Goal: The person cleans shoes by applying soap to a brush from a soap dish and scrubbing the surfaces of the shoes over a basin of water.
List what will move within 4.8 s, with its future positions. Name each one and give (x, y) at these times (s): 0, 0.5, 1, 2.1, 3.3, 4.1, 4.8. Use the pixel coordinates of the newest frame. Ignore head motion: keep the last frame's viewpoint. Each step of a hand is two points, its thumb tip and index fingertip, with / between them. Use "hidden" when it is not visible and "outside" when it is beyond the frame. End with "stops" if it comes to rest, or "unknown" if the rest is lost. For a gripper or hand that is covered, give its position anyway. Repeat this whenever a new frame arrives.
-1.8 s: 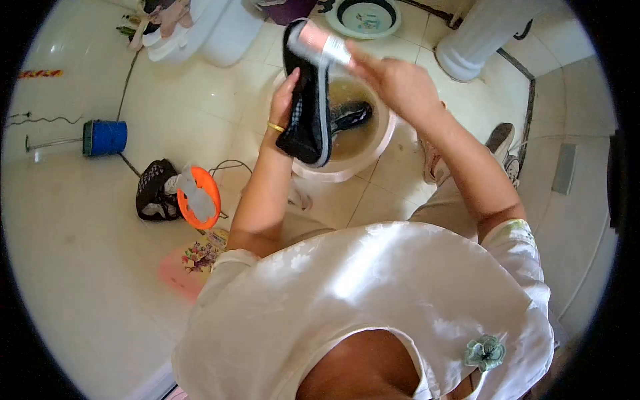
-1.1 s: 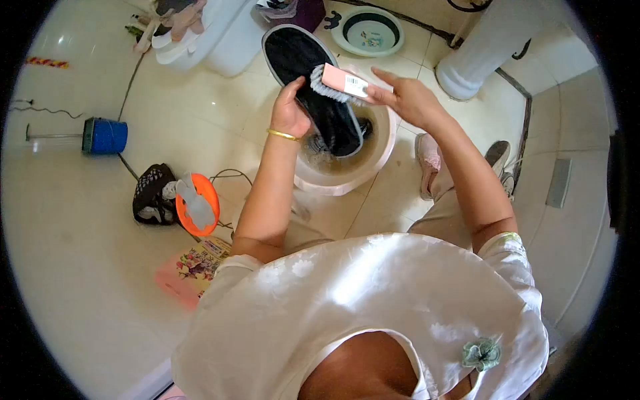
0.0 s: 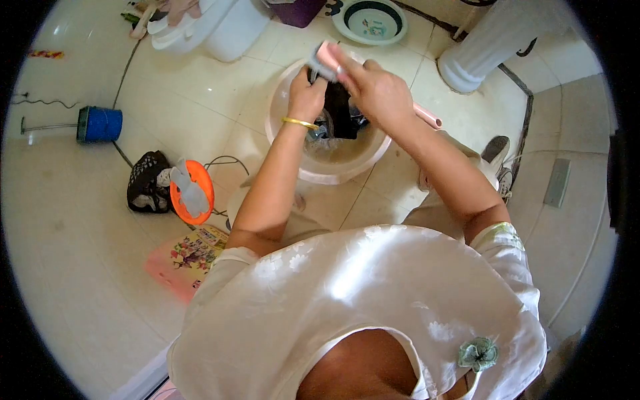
black shoe with gray sole: (338, 100) (341, 91) (329, 85) (322, 85) (323, 80) (342, 100) (346, 99)
pink scrub brush: (350, 76) (351, 59) (334, 58) (328, 59) (366, 67) (360, 55) (372, 47)
left hand: (326, 73)/(322, 64) (325, 66)/(320, 55) (320, 65)/(317, 53) (311, 66)/(311, 53) (273, 52)/(293, 44) (306, 67)/(360, 75) (325, 66)/(360, 83)
right hand: (345, 77)/(338, 47) (350, 62)/(351, 39) (342, 67)/(342, 38) (336, 71)/(334, 40) (349, 84)/(351, 42) (348, 52)/(343, 25) (364, 44)/(363, 19)

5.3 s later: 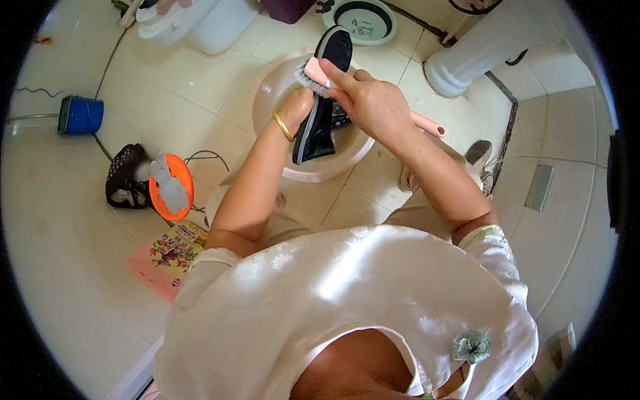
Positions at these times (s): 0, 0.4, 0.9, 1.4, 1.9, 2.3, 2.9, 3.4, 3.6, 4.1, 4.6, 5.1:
black shoe with gray sole: (323, 97) (326, 94) (333, 99) (314, 92) (321, 92) (316, 90) (299, 82) (315, 87) (296, 80) (310, 86) (319, 91) (307, 77)
pink scrub brush: (345, 88) (362, 70) (362, 62) (347, 86) (364, 47) (359, 49) (333, 93) (350, 60) (331, 104) (355, 64) (341, 79) (354, 56)
left hand: (310, 66)/(325, 69) (338, 109)/(339, 89) (337, 111)/(351, 101) (303, 86)/(323, 77) (298, 60)/(335, 54) (291, 60)/(325, 49) (268, 60)/(302, 53) (280, 59)/(307, 52) (265, 58)/(301, 51) (278, 58)/(321, 57) (270, 60)/(328, 66) (269, 49)/(319, 43)
right hand: (338, 87)/(331, 57) (351, 70)/(347, 41) (347, 66)/(345, 39) (342, 87)/(337, 57) (355, 59)/(355, 29) (351, 51)/(351, 23) (329, 93)/(326, 66) (344, 69)/(343, 41) (325, 113)/(319, 82) (344, 67)/(345, 45) (331, 87)/(325, 59) (333, 65)/(340, 46)

